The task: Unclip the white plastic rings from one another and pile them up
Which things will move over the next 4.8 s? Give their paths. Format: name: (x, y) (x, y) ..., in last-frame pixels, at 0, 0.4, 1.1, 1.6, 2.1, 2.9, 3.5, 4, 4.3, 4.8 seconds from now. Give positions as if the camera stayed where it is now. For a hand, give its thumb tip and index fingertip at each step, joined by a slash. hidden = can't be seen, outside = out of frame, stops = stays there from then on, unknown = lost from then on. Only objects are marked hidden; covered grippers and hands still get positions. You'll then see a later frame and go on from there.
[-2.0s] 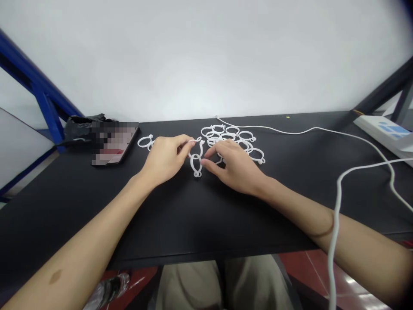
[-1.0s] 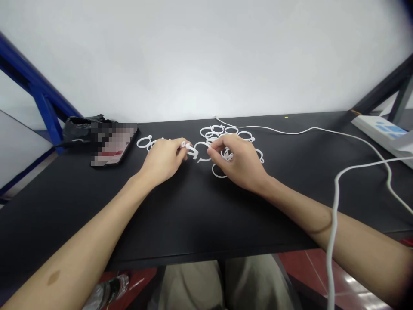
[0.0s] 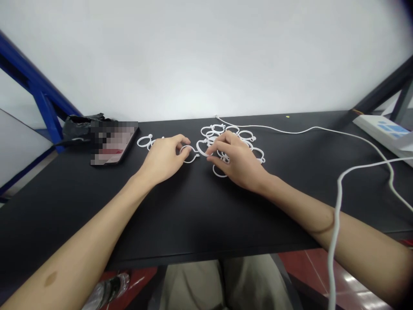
white plastic clip ring: (188, 154) (190, 156) (190, 152) (191, 156) (191, 158) (194, 158) (195, 160) (191, 158) (184, 149) (164, 141)
white plastic clip ring: (204, 149) (207, 152) (210, 157) (211, 157) (210, 157) (210, 159) (207, 159) (209, 158) (211, 158) (214, 158)
left hand: (190, 148)/(190, 145) (196, 156)/(194, 146) (191, 157)/(194, 143) (196, 162)/(198, 151) (197, 163)/(200, 158) (200, 163)/(201, 154) (203, 164)/(203, 158) (197, 161)/(200, 157) (188, 152)/(190, 148) (168, 142)/(170, 141)
right hand: (210, 156)/(208, 155) (219, 151)/(213, 154) (203, 160)/(207, 151) (204, 159)/(206, 153) (205, 159)/(204, 154) (207, 160)/(201, 155) (206, 160)/(205, 162) (207, 159)/(206, 162) (210, 157)/(207, 165) (207, 150)/(200, 150)

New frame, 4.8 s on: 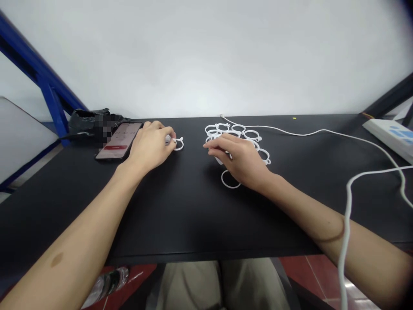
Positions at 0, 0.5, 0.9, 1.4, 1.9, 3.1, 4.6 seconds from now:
white plastic clip ring: (218, 158) (216, 158) (211, 151) hidden hidden hidden hidden
white plastic clip ring: hidden (223, 161) (223, 161) (219, 164) (213, 157) (206, 155) (171, 129)
white plastic clip ring: (231, 179) (231, 179) (231, 179) (231, 179) (231, 179) (231, 179) (218, 162)
left hand: (172, 140)/(173, 139) (174, 131)/(173, 128) (219, 155)/(215, 143) (180, 135)/(176, 120) (208, 152)/(208, 152) (211, 160)/(211, 149) (212, 155)/(213, 158)
right hand: (212, 150)/(205, 149) (218, 144)/(213, 151) (217, 139)/(214, 139) (220, 156)/(217, 155) (217, 151)/(215, 144) (217, 152)/(212, 151) (219, 156)/(219, 157)

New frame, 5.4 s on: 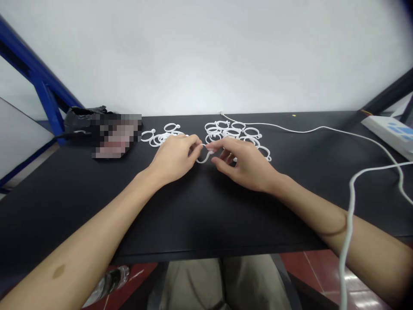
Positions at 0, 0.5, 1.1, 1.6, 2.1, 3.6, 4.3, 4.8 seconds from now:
white plastic clip ring: (203, 154) (208, 154) (195, 138) hidden hidden hidden hidden hidden
white plastic clip ring: hidden hidden hidden (223, 147) (209, 154) (211, 154) hidden hidden
white plastic clip ring: hidden hidden hidden hidden (205, 138) (205, 138) (203, 139) (205, 146)
left hand: (203, 146)/(202, 152) (214, 154)/(214, 149) (202, 143)/(200, 131) (174, 130)/(168, 123) (206, 155)/(209, 151) (213, 162)/(214, 148) (171, 127)/(163, 121) (174, 130)/(178, 121)
right hand: (216, 162)/(207, 152) (220, 152)/(215, 151) (220, 149)/(218, 135) (218, 150)/(217, 147) (218, 149)/(212, 151) (221, 154)/(219, 153) (213, 150)/(201, 140) (212, 150)/(199, 143)

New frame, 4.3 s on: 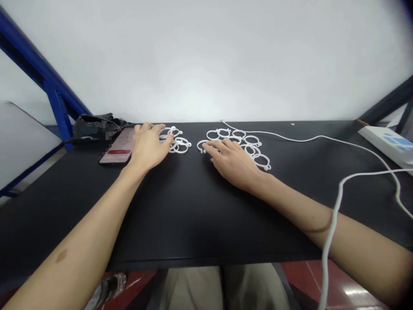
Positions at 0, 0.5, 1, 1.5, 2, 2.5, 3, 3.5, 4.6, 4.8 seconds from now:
white plastic clip ring: (205, 146) (207, 154) (207, 153) (205, 158) (204, 158) (184, 136) hidden hidden hidden hidden
white plastic clip ring: hidden hidden hidden hidden hidden hidden (226, 156) (214, 164) (207, 161) (205, 162)
left hand: (174, 134)/(166, 128) (176, 137)/(181, 129) (200, 150)/(205, 153) (211, 163)/(211, 152) (212, 164)/(207, 156) (189, 141)/(185, 132) (177, 134)/(173, 129) (207, 167)/(212, 165) (212, 168)/(207, 161) (210, 167)/(207, 162)
right hand: (214, 157)/(203, 148) (213, 157)/(201, 150) (215, 156)/(204, 152) (215, 155)/(214, 156) (215, 155)/(210, 155) (220, 148)/(219, 138) (218, 158)/(225, 150) (209, 177)/(208, 151) (216, 158)/(211, 157) (214, 159)/(211, 160)

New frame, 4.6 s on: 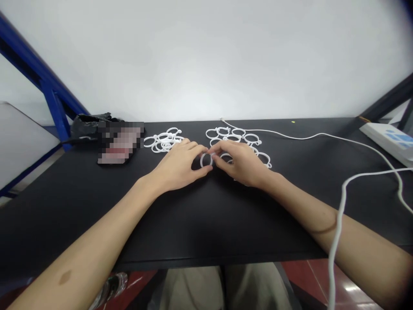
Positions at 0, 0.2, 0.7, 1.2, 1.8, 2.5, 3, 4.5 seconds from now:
white plastic clip ring: (206, 160) (204, 161) (180, 134) hidden hidden hidden hidden hidden
white plastic clip ring: (216, 143) (216, 143) (216, 143) (209, 148) (203, 158) (208, 150) (202, 156) (204, 155)
left hand: (211, 167)/(207, 160) (210, 166)/(206, 161) (186, 137)/(180, 128) (178, 134)/(180, 128) (211, 164)/(201, 152) (204, 150)/(211, 147) (200, 147)/(206, 154) (212, 160)/(210, 151)
right hand: (215, 156)/(210, 156) (213, 158)/(210, 159) (211, 154)/(211, 146) (208, 163)/(206, 161) (217, 147)/(211, 143) (216, 147)/(213, 145) (213, 155)/(207, 151) (213, 151)/(211, 152)

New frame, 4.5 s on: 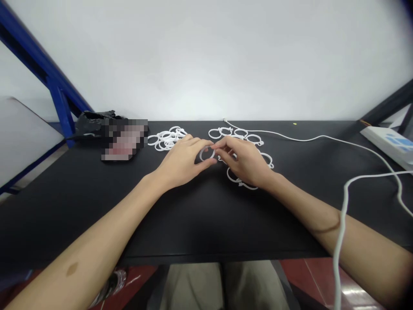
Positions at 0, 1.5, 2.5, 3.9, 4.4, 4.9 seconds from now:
white plastic clip ring: (207, 154) (215, 154) (185, 133) stops
white plastic clip ring: (234, 174) (234, 174) (234, 174) (208, 162) (208, 162) (210, 152)
white plastic clip ring: (250, 183) (250, 183) (250, 183) (222, 165) stops
left hand: (215, 159)/(213, 150) (216, 162)/(220, 148) (190, 139)/(186, 125) (212, 173)/(206, 158) (211, 169)/(210, 159) (210, 157)/(213, 148)
right hand: (216, 150)/(214, 151) (215, 151)/(217, 152) (219, 149)/(229, 158) (222, 159)/(212, 153) (218, 159)/(212, 155) (218, 147)/(217, 150)

